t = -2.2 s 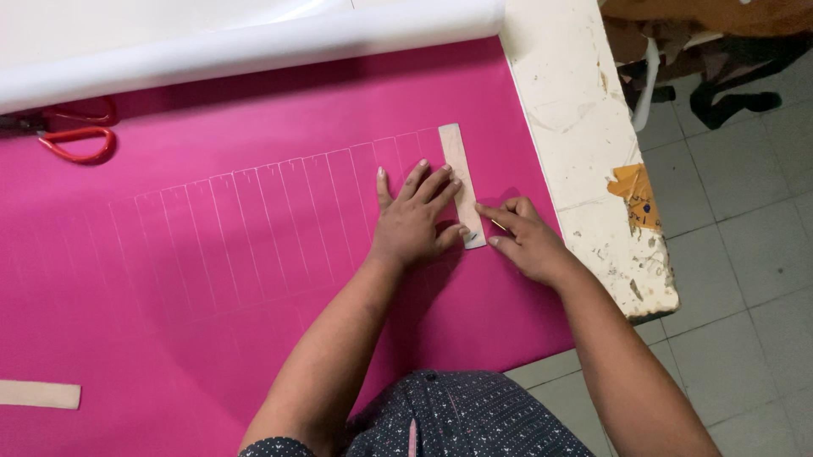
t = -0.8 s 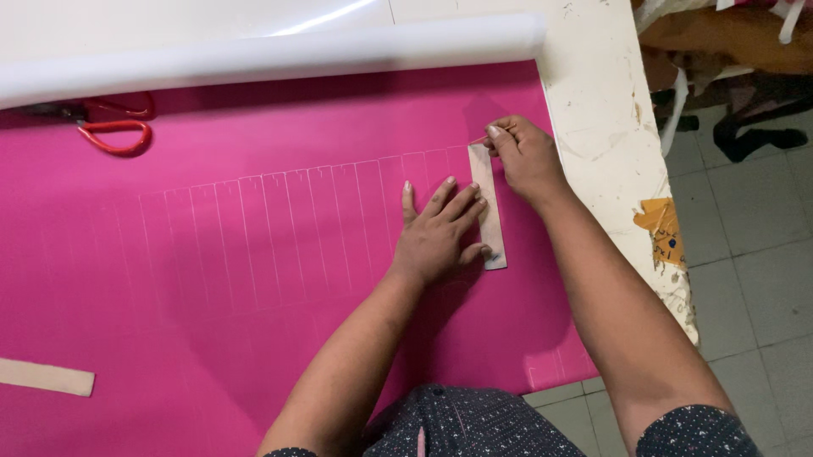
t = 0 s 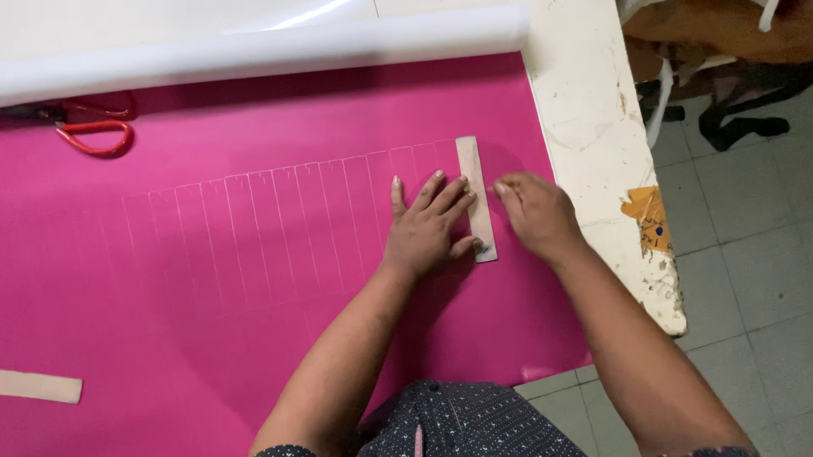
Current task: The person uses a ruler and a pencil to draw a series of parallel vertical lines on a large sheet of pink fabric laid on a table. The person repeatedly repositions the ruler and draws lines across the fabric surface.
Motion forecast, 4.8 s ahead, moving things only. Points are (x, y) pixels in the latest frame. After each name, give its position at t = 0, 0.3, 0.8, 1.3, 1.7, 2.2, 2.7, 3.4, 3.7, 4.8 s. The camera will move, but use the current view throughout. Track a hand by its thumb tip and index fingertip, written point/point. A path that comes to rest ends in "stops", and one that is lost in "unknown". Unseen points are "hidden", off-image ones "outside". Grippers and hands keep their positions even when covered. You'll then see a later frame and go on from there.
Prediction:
beige ruler strip: (478, 199) (478, 200) (477, 200) (494, 195) stops
thin marking pencil: (494, 189) (515, 254) (499, 267) (531, 241) (531, 241) (531, 244) (531, 243) (544, 241) (554, 233) (493, 125)
left hand: (481, 244)/(471, 191) (480, 244)/(470, 193) (482, 245)/(470, 194) (496, 243)/(489, 187) (501, 240)/(491, 184) stops
right hand: (500, 184)/(502, 182) (516, 256)/(516, 251) (501, 272)/(498, 266) (518, 253)/(519, 223) (514, 258)/(516, 225) (513, 256)/(514, 228) (512, 256)/(515, 228) (535, 244)/(529, 224) (556, 233)/(544, 227) (503, 117)/(495, 119)

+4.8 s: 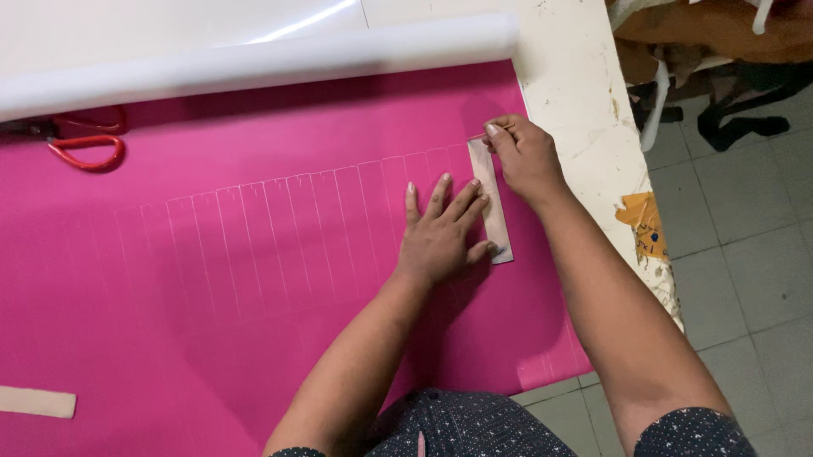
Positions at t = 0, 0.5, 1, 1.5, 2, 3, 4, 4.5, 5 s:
beige ruler strip: (492, 202) (491, 200) (491, 200) (491, 201) (494, 203) (516, 202) stops
thin marking pencil: (484, 135) (499, 132) (526, 241) (529, 264) (579, 262) (594, 266) (545, 234) stops
left hand: (494, 248)/(483, 195) (490, 247)/(482, 195) (492, 248)/(484, 195) (489, 245)/(483, 194) (492, 247)/(487, 195) (514, 248)/(505, 193) (514, 235)/(509, 190) stops
right hand: (494, 127)/(486, 128) (503, 125)/(504, 125) (537, 241)/(533, 237) (536, 265)/(532, 261) (583, 263)/(581, 261) (592, 271)/(596, 251) (535, 249)/(531, 214) (534, 257)/(531, 214) (533, 257)/(527, 215)

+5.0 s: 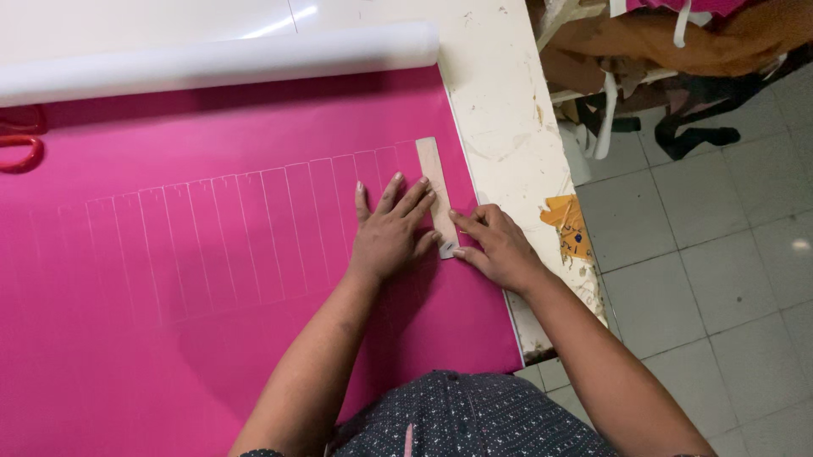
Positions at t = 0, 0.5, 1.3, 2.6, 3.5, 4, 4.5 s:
beige ruler strip: (438, 198) (438, 197) (438, 197) (437, 196) (437, 198) (440, 196) (464, 192)
thin marking pencil: (467, 230) (475, 234) (484, 149) (442, 132) (466, 256) (517, 211) hidden
left hand: (438, 235)/(430, 192) (437, 239)/(429, 193) (436, 238)/(428, 192) (438, 237)/(428, 190) (436, 239)/(428, 191) (441, 239)/(433, 191) (461, 229)/(453, 186)
right hand: (457, 256)/(451, 214) (467, 252)/(457, 223) (490, 144)/(483, 144) (443, 132)/(445, 131) (471, 262)/(466, 256) (515, 216)/(517, 208) (501, 227)/(507, 210)

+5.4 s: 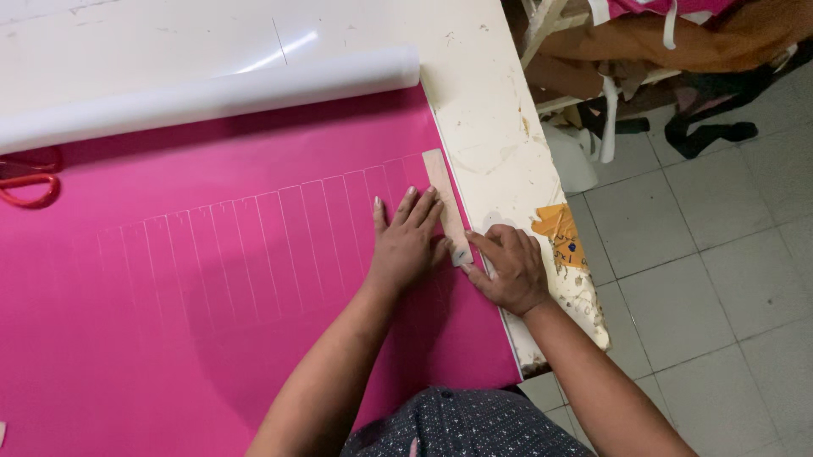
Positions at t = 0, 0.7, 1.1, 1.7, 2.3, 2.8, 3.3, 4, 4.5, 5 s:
beige ruler strip: (447, 207) (447, 206) (451, 204) (453, 204) (454, 203) (454, 203) (453, 204) (452, 203) (456, 198) (462, 191)
left hand: (445, 241)/(437, 199) (437, 278)/(453, 252) (379, 344)/(374, 318) (243, 276)/(252, 257) (297, 256)/(295, 241) (341, 247)/(336, 226) (378, 244)/(373, 217) (416, 291)/(416, 253) (394, 316)/(401, 271) (385, 327)/(370, 293)
right hand: (471, 267)/(470, 234) (462, 264)/(462, 233) (462, 265)/(467, 235) (467, 255)/(468, 232) (467, 253)/(469, 230) (467, 254)/(470, 231) (467, 254)/(469, 231) (464, 255)/(469, 230) (450, 256)/(474, 218) (475, 238)/(494, 216)

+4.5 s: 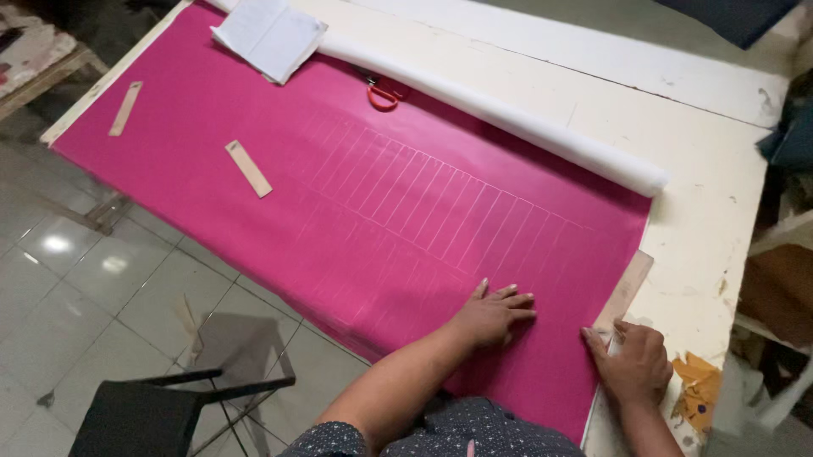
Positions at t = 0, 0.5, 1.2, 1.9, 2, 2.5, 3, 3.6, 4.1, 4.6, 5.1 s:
beige ruler strip: (622, 297) (631, 295) (491, 302) (445, 279) (428, 272) (414, 267) stops
thin marking pencil: hidden hidden hidden (604, 287) (632, 280) (639, 252) (635, 254) (616, 246) (600, 237) (579, 228) (560, 215)
left hand: (510, 334)/(540, 309) (501, 334)/(509, 303) (475, 307)/(472, 283) (438, 266)/(444, 274) (426, 263)/(425, 267) (411, 253)/(412, 251) stops
right hand: (583, 333)/(624, 323) (616, 336)/(643, 335) (507, 351)/(511, 351) (626, 270)/(591, 284) (631, 265)/(612, 271) (625, 243)/(627, 240) (623, 246)/(625, 248) (601, 240)/(602, 241) (584, 231)/(585, 232) (565, 224)/(565, 226) (547, 211)/(547, 212)

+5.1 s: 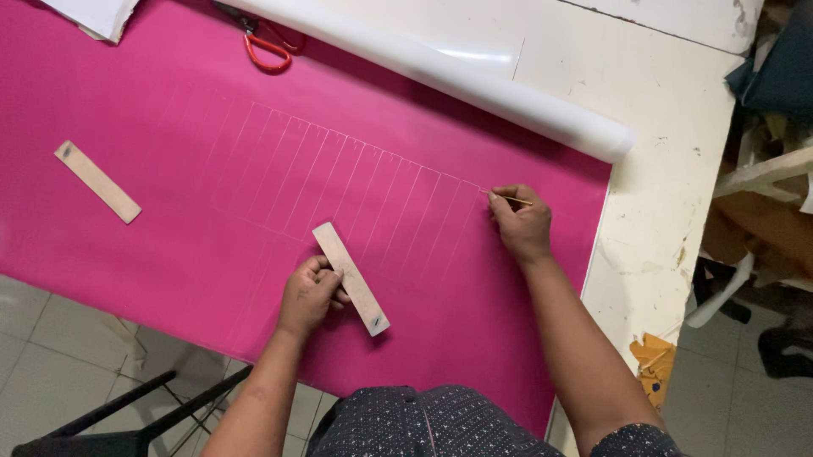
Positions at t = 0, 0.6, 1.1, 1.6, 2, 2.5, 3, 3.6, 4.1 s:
beige ruler strip: (351, 279) (353, 279) (354, 279) (354, 268) (423, 273) (501, 286) stops
thin marking pencil: (508, 198) (479, 185) (455, 176) hidden hidden hidden hidden hidden hidden
large pink fabric sheet: (311, 203) (311, 203) (311, 203) (311, 203) (311, 203) (311, 203) (311, 236) (316, 249) (302, 297)
left hand: (339, 270)/(342, 264) (340, 271)/(343, 265) (341, 268)/(344, 262) (341, 252)/(344, 245) (393, 319)/(388, 293) (398, 369)/(394, 327) (369, 394)/(367, 348) (362, 403)/(366, 348) (357, 414)/(363, 364)
right hand: (493, 195)/(494, 194) (465, 182)/(466, 179) (437, 169)/(437, 166) (437, 273)/(425, 264) (451, 321)/(451, 308) (536, 354)/(545, 336) outside outside outside

